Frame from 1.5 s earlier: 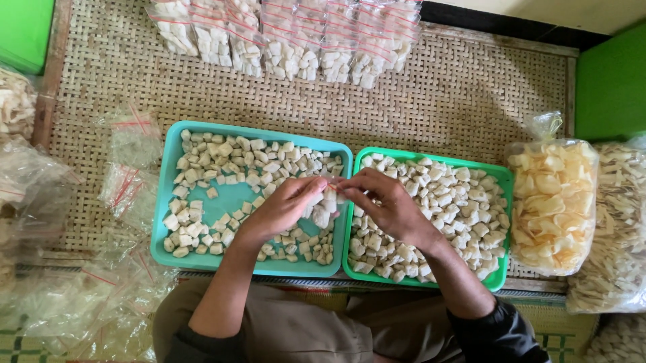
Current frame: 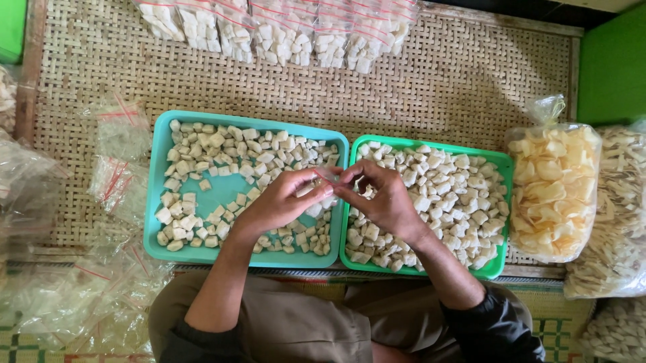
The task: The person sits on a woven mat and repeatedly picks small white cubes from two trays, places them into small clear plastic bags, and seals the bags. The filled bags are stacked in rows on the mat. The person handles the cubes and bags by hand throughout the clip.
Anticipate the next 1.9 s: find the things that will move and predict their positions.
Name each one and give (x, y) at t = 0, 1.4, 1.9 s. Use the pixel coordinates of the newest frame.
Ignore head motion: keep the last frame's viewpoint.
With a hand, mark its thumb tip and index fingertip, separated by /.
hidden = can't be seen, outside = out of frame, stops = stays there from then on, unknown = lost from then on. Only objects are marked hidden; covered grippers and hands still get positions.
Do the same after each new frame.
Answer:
small clear bag of white cubes: (320, 197) (374, 151) (397, 70)
left hand: (332, 189)/(348, 176) (314, 172)/(322, 168) (304, 182)/(315, 174)
right hand: (337, 195)/(342, 184) (396, 151)/(396, 144) (407, 48)/(406, 64)

